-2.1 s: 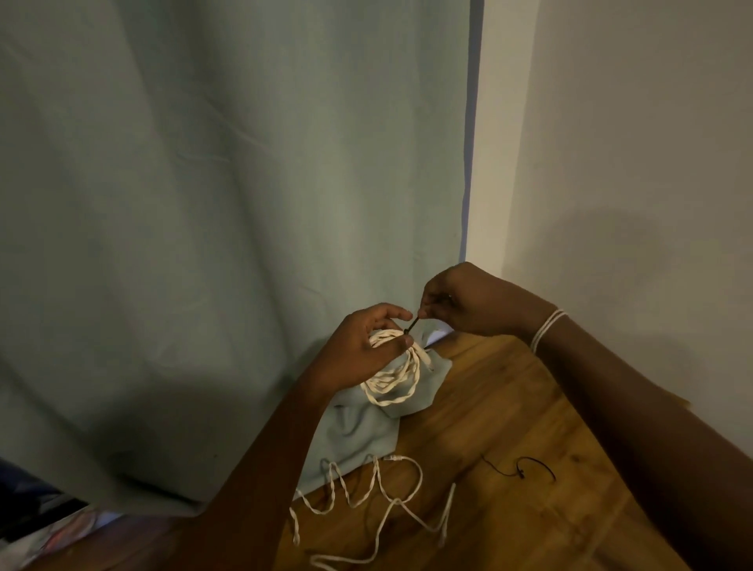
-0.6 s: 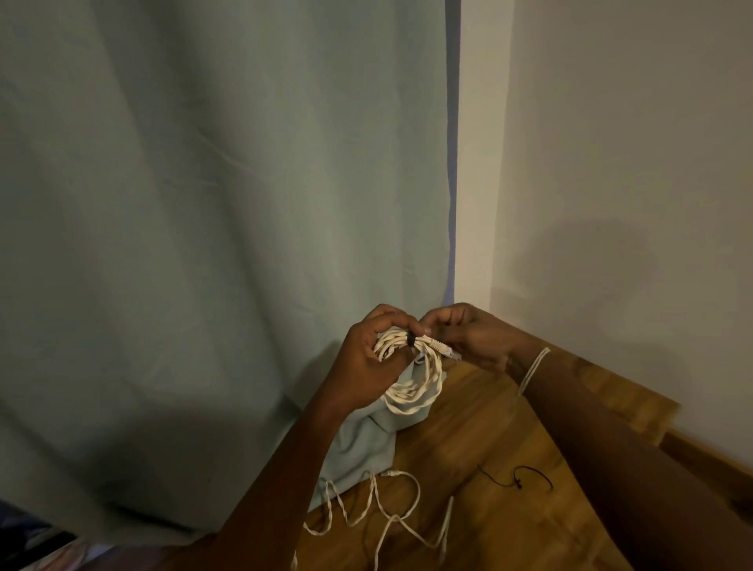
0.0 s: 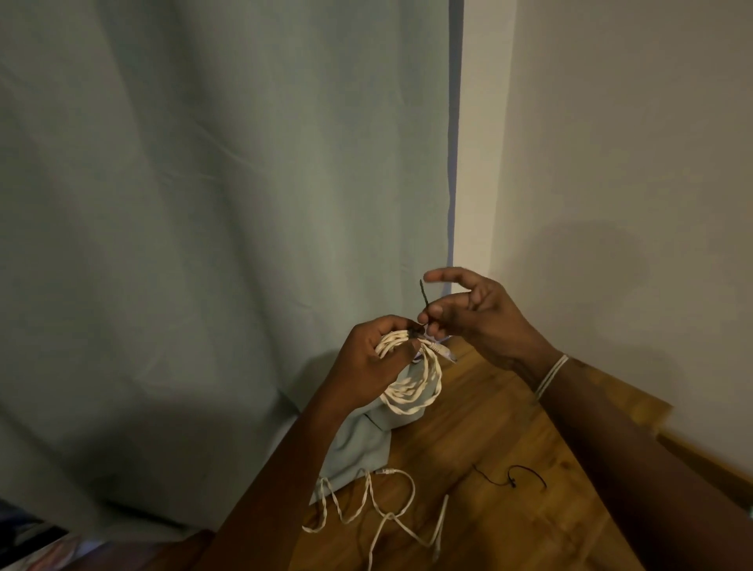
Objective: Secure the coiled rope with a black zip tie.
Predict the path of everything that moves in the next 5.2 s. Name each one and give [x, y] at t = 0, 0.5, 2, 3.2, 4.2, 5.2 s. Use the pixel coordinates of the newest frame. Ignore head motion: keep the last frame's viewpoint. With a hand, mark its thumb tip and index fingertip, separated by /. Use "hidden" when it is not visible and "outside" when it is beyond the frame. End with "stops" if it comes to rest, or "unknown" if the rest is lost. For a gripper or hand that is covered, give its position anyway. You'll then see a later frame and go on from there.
coiled white braided rope: [412, 372] [406, 366] [397, 343] [413, 337] [428, 340] [460, 336]
black zip tie: [425, 308] [413, 325] [404, 308] [425, 300] [439, 300] [470, 301]
left hand: [415, 341]/[420, 332] [410, 333]/[413, 321] [409, 316]/[397, 297] [431, 304]/[413, 295] [441, 307]/[429, 293] [470, 306]/[463, 292]
right hand: [432, 310]/[422, 282] [429, 333]/[426, 325] [418, 307]/[405, 303] [434, 301]/[425, 296] [457, 303]/[453, 289] [482, 299]/[474, 299]

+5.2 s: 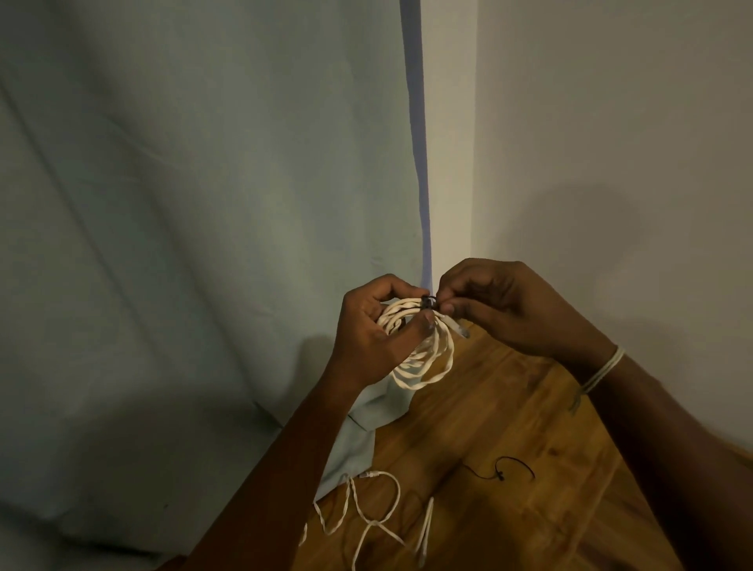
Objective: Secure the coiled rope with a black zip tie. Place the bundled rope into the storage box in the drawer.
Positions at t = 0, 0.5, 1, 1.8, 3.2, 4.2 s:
coiled white braided rope: [420, 343] [469, 335] [506, 337] [480, 363] outside outside
black zip tie: [429, 303] [477, 297] [517, 299] [487, 314] outside hidden
left hand: [429, 308]/[421, 294] [480, 302]/[469, 288] [516, 299]/[502, 288] [486, 319]/[482, 300] outside outside
right hand: [443, 300]/[433, 300] [491, 298]/[478, 289] [532, 290]/[514, 287] [503, 310]/[495, 300] outside outside

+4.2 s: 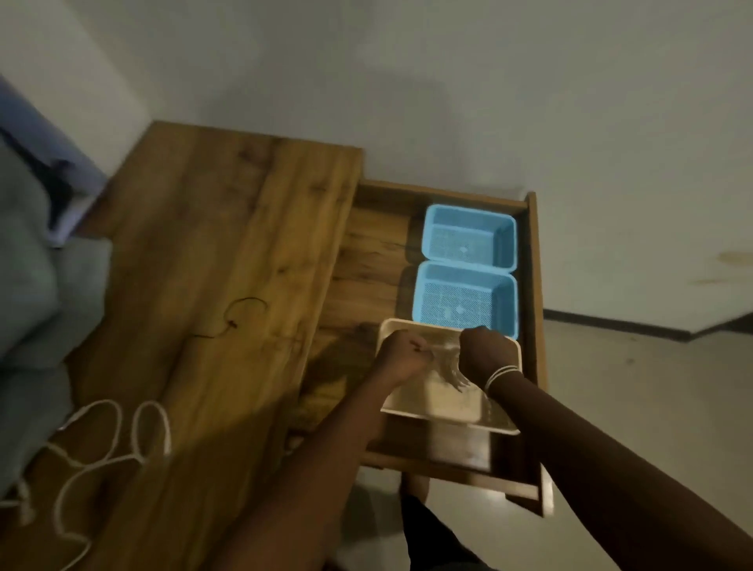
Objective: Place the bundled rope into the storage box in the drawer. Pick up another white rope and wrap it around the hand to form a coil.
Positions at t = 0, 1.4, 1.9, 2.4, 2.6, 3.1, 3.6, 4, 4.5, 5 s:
smooth white cord: [100, 466] outside outside outside outside outside outside outside hidden outside
left hand: [430, 355]/[429, 351] outside outside unknown
right hand: [471, 347]/[470, 354] outside outside outside outside outside unknown

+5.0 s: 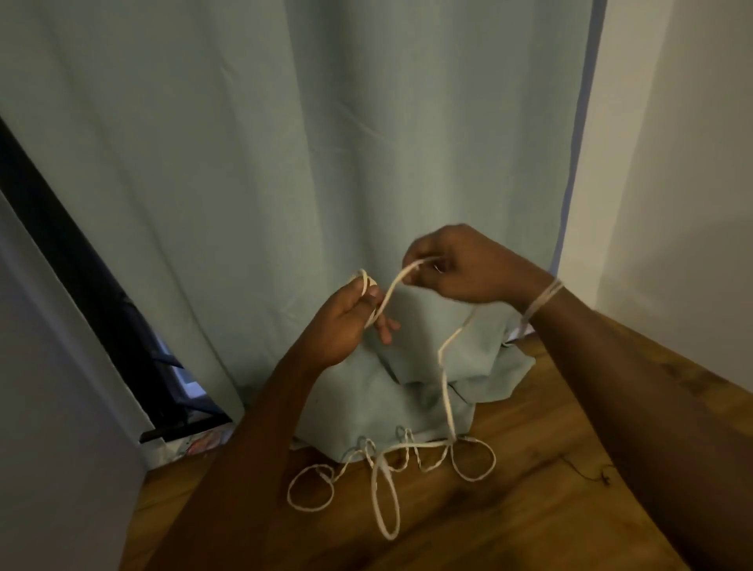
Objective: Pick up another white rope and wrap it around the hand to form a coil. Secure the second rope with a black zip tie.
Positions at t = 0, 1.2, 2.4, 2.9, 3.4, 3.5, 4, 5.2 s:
smooth white cord: [388, 294] [386, 272] [355, 284] [411, 304] [426, 303] [445, 311] [529, 376] [502, 376]
black zip tie: [581, 474] [581, 474] [581, 474] [581, 474] [581, 474] [581, 474] [581, 474] [573, 399]
left hand: [373, 285]/[381, 304] [367, 249]/[388, 250] [328, 243]/[348, 247] [395, 270]/[421, 315] [402, 259]/[426, 298] [426, 268]/[451, 314] [507, 344]/[526, 365] [483, 355]/[497, 373]
right hand: [405, 274]/[406, 276] [391, 294]/[385, 306] [405, 348]/[391, 355] [406, 254]/[396, 266] [439, 262]/[440, 301] [456, 264]/[459, 305] [540, 342]/[519, 362] [556, 385]/[558, 389]

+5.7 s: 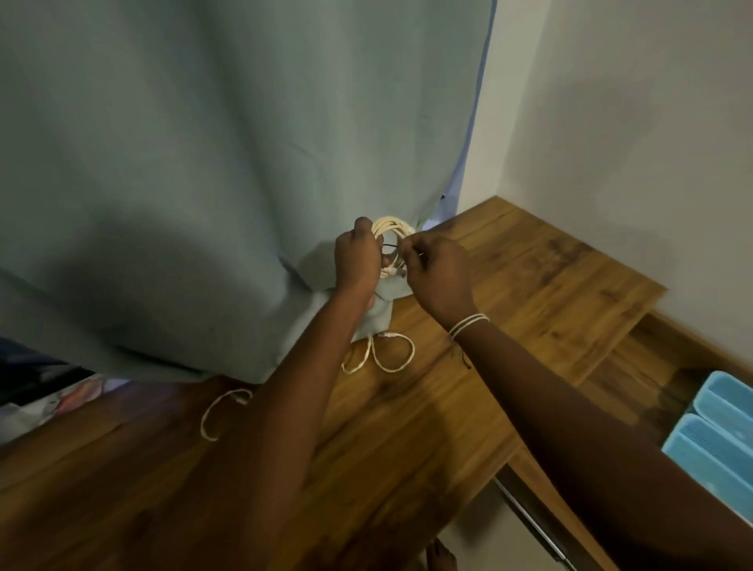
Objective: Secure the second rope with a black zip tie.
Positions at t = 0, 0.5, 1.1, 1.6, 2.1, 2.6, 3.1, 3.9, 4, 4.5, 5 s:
smooth white cord: [392, 245] [380, 242] [400, 226] [425, 210] [427, 199] [435, 194] [433, 197] [437, 204] stops
black zip tie: [393, 246] [387, 247] [411, 205] [441, 170] [452, 165] [463, 166] [458, 171] [463, 181] stops
left hand: [362, 226]/[382, 240] [356, 227]/[375, 236] [374, 211]/[390, 218] [416, 178]/[419, 186] [430, 160]/[426, 151] [443, 168]/[440, 163] [441, 173]/[437, 169] [446, 183]/[444, 177] [447, 186]/[445, 178] [447, 193]/[444, 170] [458, 200]/[449, 187]
right hand: [405, 244]/[398, 250] [384, 240]/[395, 251] [411, 219]/[407, 217] [435, 188]/[443, 161] [453, 164]/[444, 158] [460, 169]/[453, 161] [454, 176]/[446, 170] [460, 182]/[449, 178] [461, 184]/[450, 180] [459, 188]/[453, 182] [464, 179]/[454, 191]

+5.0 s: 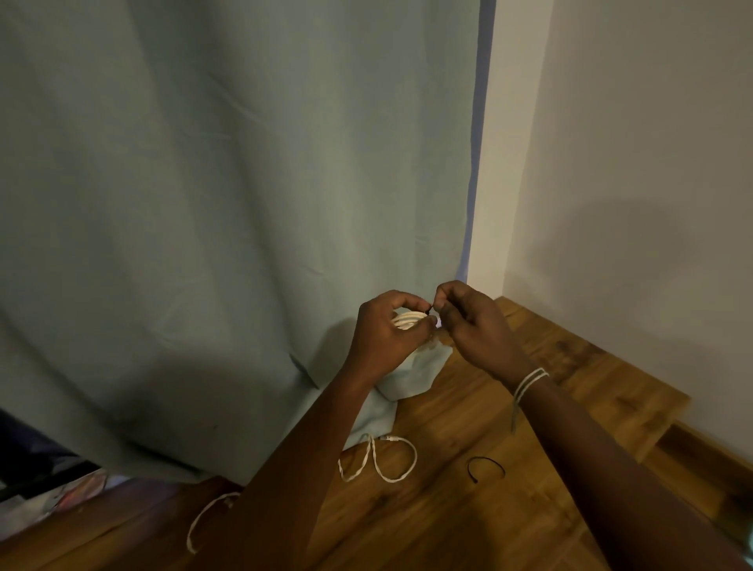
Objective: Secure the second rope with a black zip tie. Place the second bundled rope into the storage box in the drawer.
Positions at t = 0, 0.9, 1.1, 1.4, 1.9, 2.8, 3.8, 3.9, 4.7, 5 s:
smooth white cord: [413, 323] [407, 341] [411, 339] [413, 344] [404, 355] [408, 347] outside outside outside outside
black zip tie: [432, 310] [421, 329] [426, 330] [424, 324] [416, 328] [403, 335] outside outside outside outside
left hand: [435, 317]/[427, 305] [425, 332]/[414, 335] [428, 334]/[422, 330] [424, 328]/[424, 323] [412, 327]/[416, 323] [398, 321]/[399, 316] outside outside outside outside
right hand: [440, 298]/[432, 308] [431, 311]/[421, 324] [439, 309]/[425, 323] [437, 307]/[423, 319] [431, 309]/[418, 321] [406, 338]/[399, 334] outside outside outside outside

